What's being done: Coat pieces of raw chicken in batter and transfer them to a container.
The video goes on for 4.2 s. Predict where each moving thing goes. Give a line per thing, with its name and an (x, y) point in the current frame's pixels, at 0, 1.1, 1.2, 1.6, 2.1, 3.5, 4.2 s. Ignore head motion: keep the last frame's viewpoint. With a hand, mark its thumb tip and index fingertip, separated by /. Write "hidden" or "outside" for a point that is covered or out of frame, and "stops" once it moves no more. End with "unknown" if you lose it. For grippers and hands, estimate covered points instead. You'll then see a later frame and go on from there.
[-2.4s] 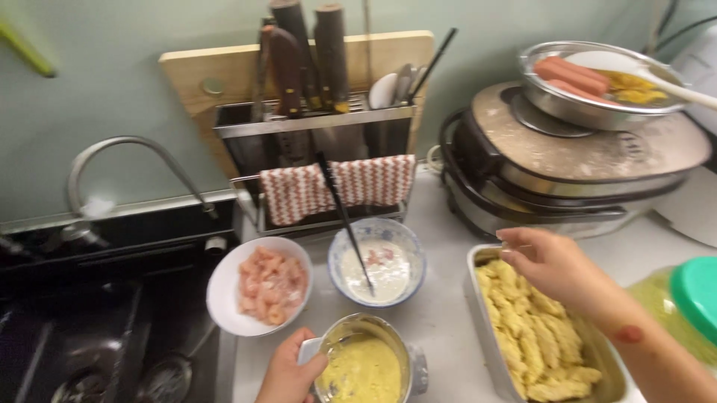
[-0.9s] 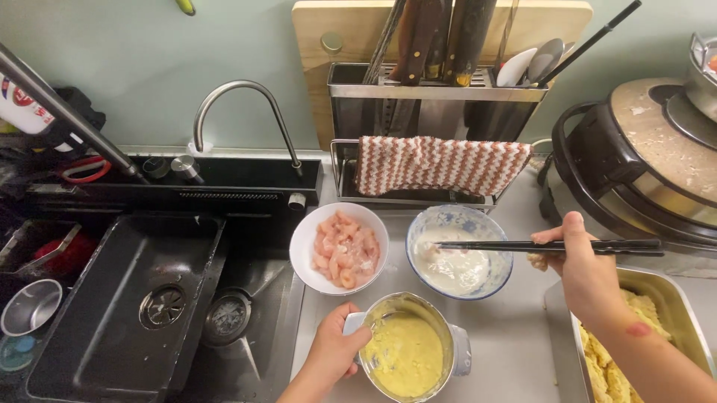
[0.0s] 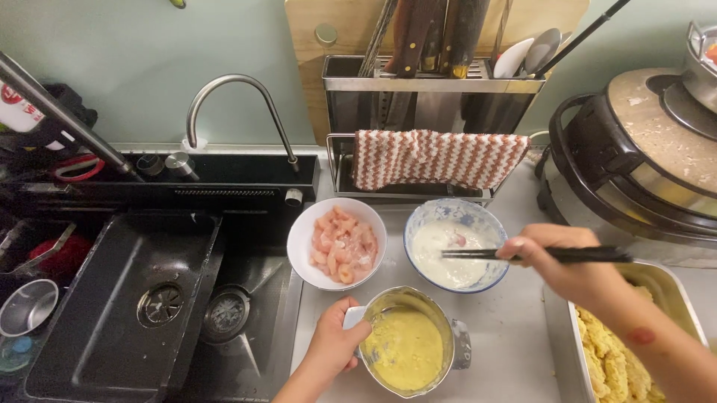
black chopsticks: (538, 254) (591, 242) (583, 250) (606, 245) (636, 236) (641, 217) (616, 201)
steel cup of yellow crumbs: (408, 343) (407, 342) (407, 342) (408, 342) (408, 338) (409, 271) (433, 313)
chicken strip: hidden (452, 239) (461, 252) (460, 243) (476, 221) (503, 195) (415, 336)
left hand: (369, 324)/(363, 321) (370, 325)/(367, 322) (370, 324)/(367, 320) (371, 326)/(367, 321) (369, 322)/(364, 317) (366, 264)/(363, 255) (382, 281)/(381, 262)
right hand: (513, 243)/(508, 253) (629, 214)/(591, 236) (610, 219)/(576, 245) (648, 218)/(605, 240) (691, 208)/(640, 229) outside/(680, 218) (703, 158)/(617, 198)

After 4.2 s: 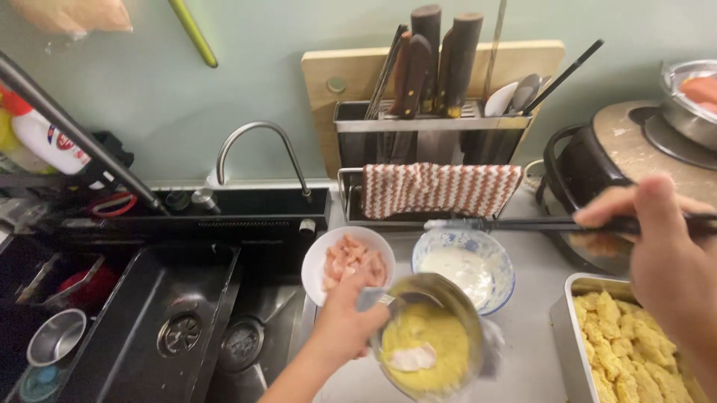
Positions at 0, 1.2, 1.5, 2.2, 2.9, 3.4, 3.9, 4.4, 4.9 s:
black chopsticks: (583, 225) (444, 218) stops
steel cup of yellow crumbs: (429, 336) (439, 357) (447, 375) (439, 400) (440, 401) (440, 400) stops
chicken strip: (412, 358) (444, 382) outside outside hidden hidden hidden hidden hidden
left hand: (380, 305)/(379, 288) (405, 326)/(397, 322) (409, 344)/(401, 340) (405, 369)/(399, 367) (406, 369)/(400, 367) (407, 366)/(399, 365) stops
right hand: (647, 185)/(585, 222) (468, 394)/(425, 367) outside/(425, 395) outside/(415, 392) outside/(419, 369) outside outside/(409, 402) outside outside

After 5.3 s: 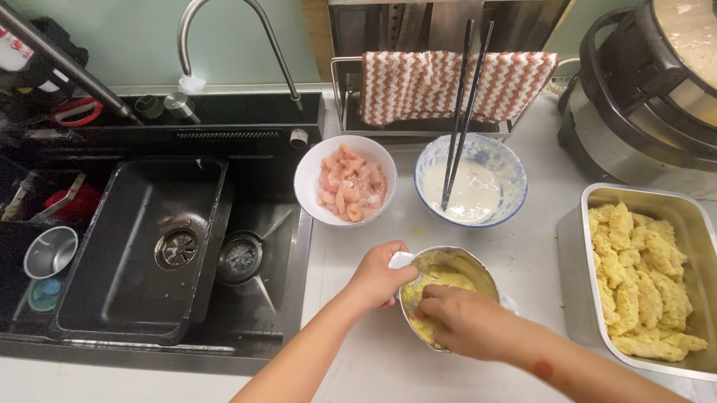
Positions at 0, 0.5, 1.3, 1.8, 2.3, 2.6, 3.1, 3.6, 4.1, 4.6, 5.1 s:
black chopsticks: (463, 114) (463, 114) (463, 114) (463, 114) (463, 114) (463, 114) (463, 114) (483, 125) (580, 148) (603, 150) (572, 166)
steel cup of yellow crumbs: (448, 298) (450, 298) (451, 298) (451, 294) (460, 285) (459, 287) (453, 279) (430, 270) (428, 273) stops
chicken strip: hidden hidden hidden (469, 303) (486, 281) hidden hidden hidden hidden hidden hidden
left hand: (414, 271)/(406, 270) (415, 269)/(409, 268) (420, 269)/(412, 268) (421, 265)/(415, 262) (424, 267)/(420, 265) (420, 269)/(416, 268) (415, 262)/(407, 262) (390, 260)/(384, 258) stops
right hand: (434, 330)/(416, 312) (436, 332)/(415, 311) (438, 311)/(422, 291) (464, 295)/(441, 281) (479, 296)/(467, 271) (672, 238)/(657, 229) (490, 291)/(474, 267) (464, 108)/(468, 130) (550, 140)/(550, 156) (608, 114)/(575, 149) (585, 130)/(554, 164)

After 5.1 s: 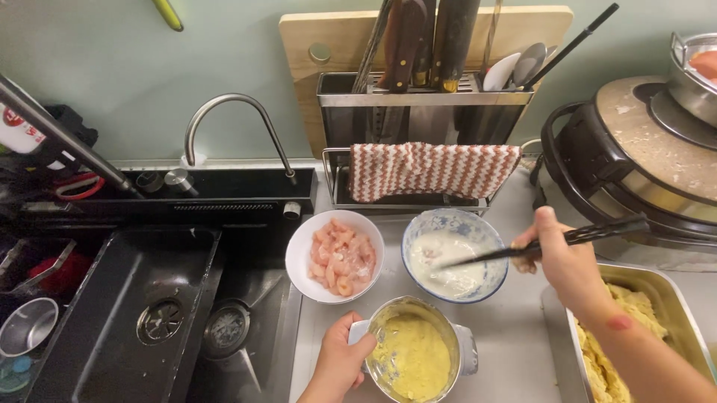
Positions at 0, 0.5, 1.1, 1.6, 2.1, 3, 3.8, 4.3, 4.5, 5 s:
black chopsticks: (541, 245) (515, 238) (581, 243) (607, 255) (621, 250) (471, 199) (428, 200) stops
steel cup of yellow crumbs: (412, 349) (411, 348) (413, 349) (408, 339) (406, 292) (405, 288) (439, 316) (448, 356) (447, 366) (436, 379)
chicken piece: (430, 254) (430, 254) (460, 233) (487, 229) (486, 213) (436, 319) hidden hidden hidden hidden
left hand: (373, 337)/(370, 336) (374, 336)/(370, 335) (373, 336)/(370, 334) (364, 321)/(360, 318) (362, 290)/(360, 276) (360, 272)/(363, 259) (399, 287)/(396, 280) (411, 322)/(402, 319) (411, 333)/(403, 331) (404, 347)/(397, 346)
right hand: (549, 212)/(526, 241) (494, 226)/(488, 235) (611, 217)/(571, 235) (630, 225)/(585, 245) (676, 226)/(619, 240) (482, 129)/(467, 197) (466, 349)/(417, 326) (449, 402)/(425, 362) outside/(418, 391) outside/(424, 392)

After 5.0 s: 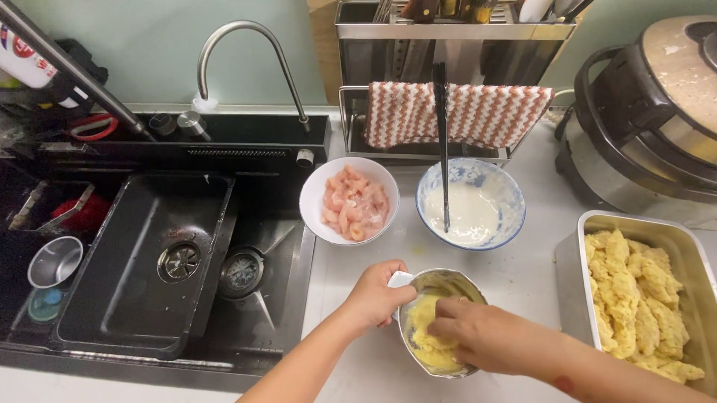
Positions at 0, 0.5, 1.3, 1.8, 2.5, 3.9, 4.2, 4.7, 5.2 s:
right hand: (461, 357)/(431, 334) (442, 363)/(419, 342) (440, 357)/(419, 333) (445, 358)/(417, 327) (436, 359)/(418, 342) (431, 350)/(410, 320) (441, 339)/(428, 321) (482, 320)/(466, 282) (653, 313)/(658, 288)

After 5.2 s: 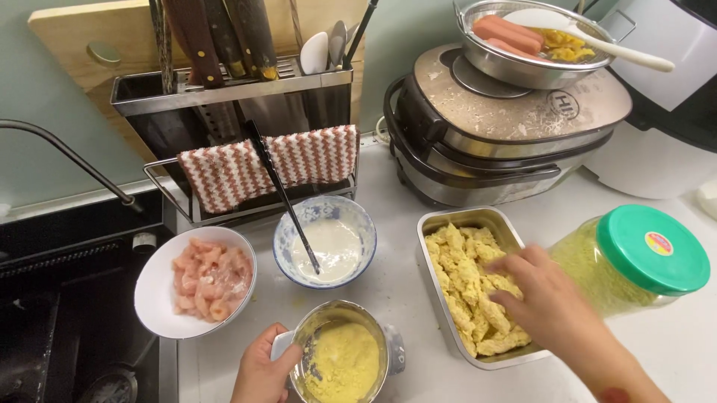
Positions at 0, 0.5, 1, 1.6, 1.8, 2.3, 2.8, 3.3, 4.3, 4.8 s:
black chopsticks: (283, 197) (283, 197) (283, 197) (370, 220) (366, 216) (378, 215) (386, 231) (407, 213) (412, 253) (397, 248)
steel cup of yellow crumbs: (341, 354) (322, 354) (316, 347) (312, 348) (313, 349) (313, 351) (311, 352) (310, 349) stops
small battered chicken bit: hidden hidden hidden hidden hidden hidden hidden (299, 249) (321, 308) (325, 333)
left hand: (300, 345)/(296, 346) (282, 350)/(280, 344) (272, 350)/(269, 350) (270, 351)/(267, 352) (272, 352)/(268, 352) (271, 355)/(267, 353) (270, 353)/(265, 357) (268, 349)/(265, 354) (265, 340)/(264, 348) (264, 338)/(265, 345)
right hand: (482, 292)/(481, 270) (343, 362)/(316, 352) (289, 220)/(305, 205) (347, 219)/(354, 231) (345, 216)/(338, 218) (357, 217)/(355, 219) (365, 236)/(357, 235) (407, 182)/(389, 213) (394, 242)/(395, 259) (372, 233)/(379, 259)

